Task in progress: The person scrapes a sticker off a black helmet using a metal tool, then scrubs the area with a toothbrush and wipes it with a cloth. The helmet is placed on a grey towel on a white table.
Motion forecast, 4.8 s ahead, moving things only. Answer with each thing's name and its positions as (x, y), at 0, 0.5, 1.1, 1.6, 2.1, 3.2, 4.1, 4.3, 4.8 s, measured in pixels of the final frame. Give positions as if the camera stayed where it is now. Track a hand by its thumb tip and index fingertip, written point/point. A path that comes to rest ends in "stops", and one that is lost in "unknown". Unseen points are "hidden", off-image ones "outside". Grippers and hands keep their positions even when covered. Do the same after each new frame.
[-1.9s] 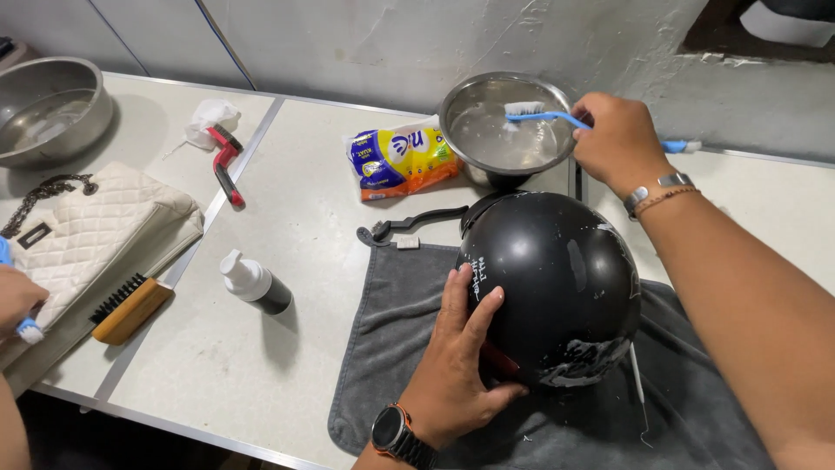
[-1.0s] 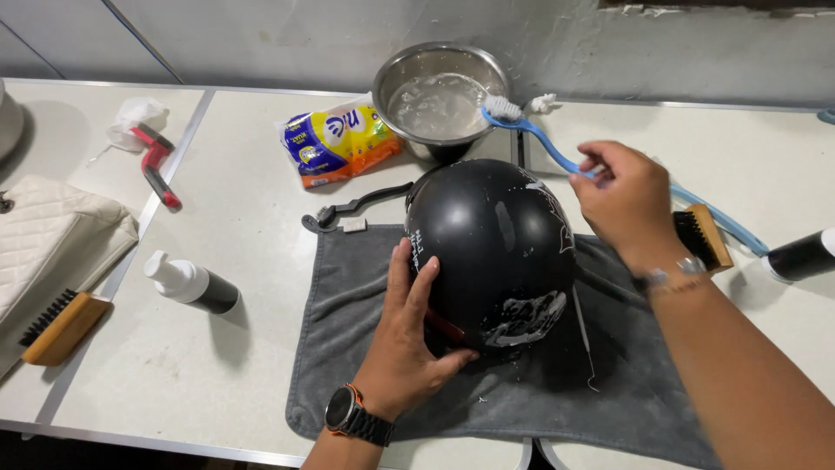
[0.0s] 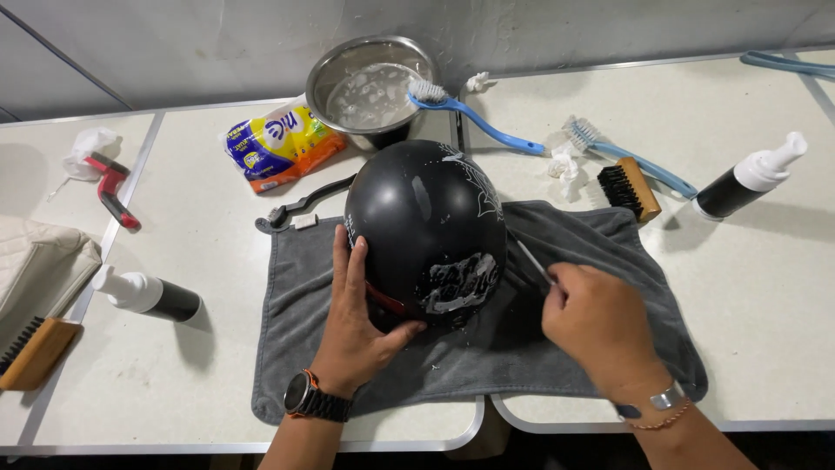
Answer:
double-ended metal pick: (538, 265) (698, 292) stops
grey towel: (470, 329) (470, 329) (465, 331) (434, 266) (434, 318) (451, 340) (460, 342) (459, 337) (468, 341)
left hand: (421, 324)/(361, 241) (304, 359)/(243, 317) (280, 319)/(290, 312) (411, 310)/(418, 264) (432, 373)/(438, 346) (408, 376)/(418, 353) (372, 391)/(382, 363) (481, 428)/(473, 370) (458, 393)/(468, 369)
right hand: (561, 292)/(549, 271) (723, 313)/(716, 308) (650, 303)/(636, 289) (464, 306)/(430, 281) (481, 362)/(447, 349) (531, 353)/(518, 283) (522, 363)/(521, 315) (501, 389)/(478, 347) (522, 368)/(500, 369)

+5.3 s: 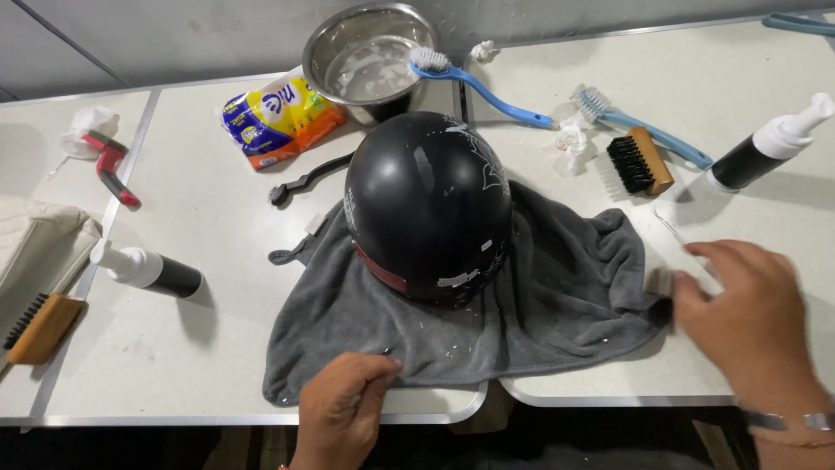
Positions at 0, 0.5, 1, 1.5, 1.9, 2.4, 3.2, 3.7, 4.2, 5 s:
double-ended metal pick: (698, 264) (718, 251) (566, 225) (571, 213) (571, 200) (548, 207) (562, 222) (566, 225) (573, 220) (514, 203)
black helmet: (428, 208) (428, 208) (428, 208) (432, 200) (431, 191) (411, 188) (416, 187) stops
left hand: (390, 371)/(397, 368) (350, 328)/(360, 357) (370, 272)/(347, 255) (387, 261)/(350, 231) (386, 250)/(426, 228) (390, 260)/(398, 230) (400, 253)/(411, 226) (404, 253)/(415, 232) (407, 250)/(424, 240) (402, 261)/(419, 228)
right hand: (681, 280)/(688, 248) (727, 272)/(720, 261) (545, 229)/(549, 225) (571, 207)/(565, 215) (562, 198)/(566, 206) (512, 216)/(520, 211) (506, 220)/(524, 229) (507, 217)/(524, 230) (516, 212)/(531, 224) (513, 245)/(535, 139)

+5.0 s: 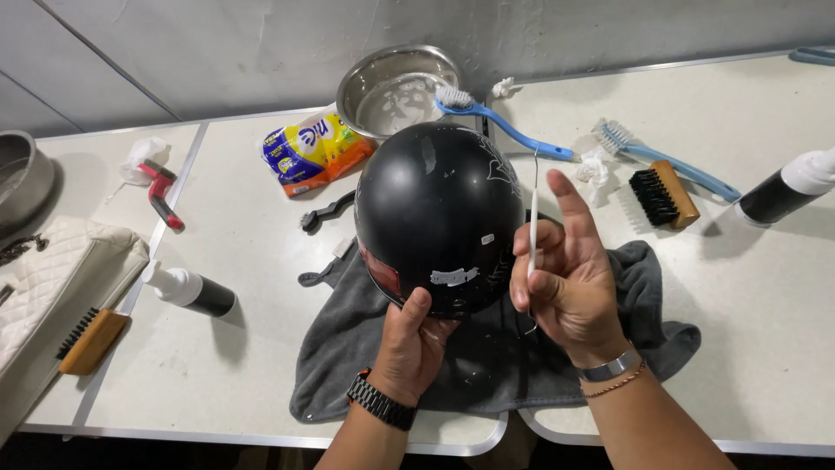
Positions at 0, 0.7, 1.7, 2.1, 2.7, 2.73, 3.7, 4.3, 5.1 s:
double-ended metal pick: (532, 238) (574, 235) (590, 256) (595, 252) (598, 250) (598, 250) (593, 251) (590, 268) (591, 272)
right hand: (531, 278)/(554, 176) (603, 227)/(585, 227) (524, 256)/(553, 265) (530, 250)/(559, 261) (529, 246)/(558, 259) (528, 247)/(557, 259) (528, 251)/(559, 261) (516, 257)/(548, 273) (514, 257)/(544, 276)

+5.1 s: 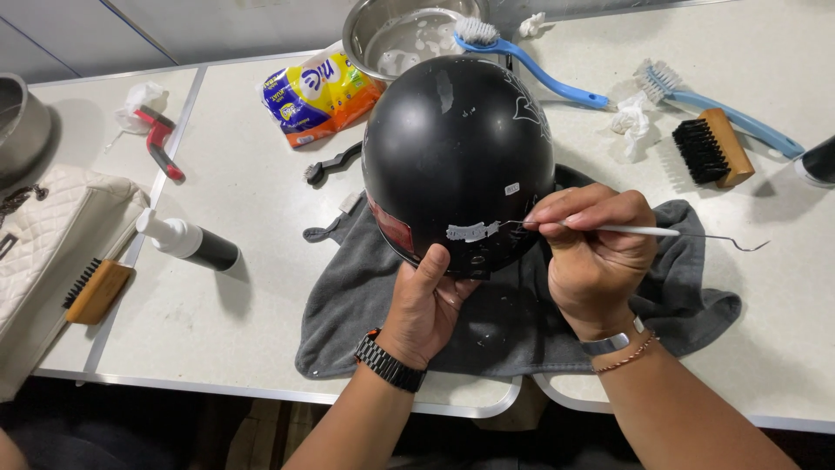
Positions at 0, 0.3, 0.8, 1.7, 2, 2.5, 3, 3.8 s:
right hand: (540, 211)/(573, 234) (539, 212)/(573, 232) (540, 216)/(575, 230) (544, 220)/(577, 234) (533, 226)/(568, 240) (554, 215)/(584, 229) (545, 220)/(577, 233) (557, 213)/(586, 225)

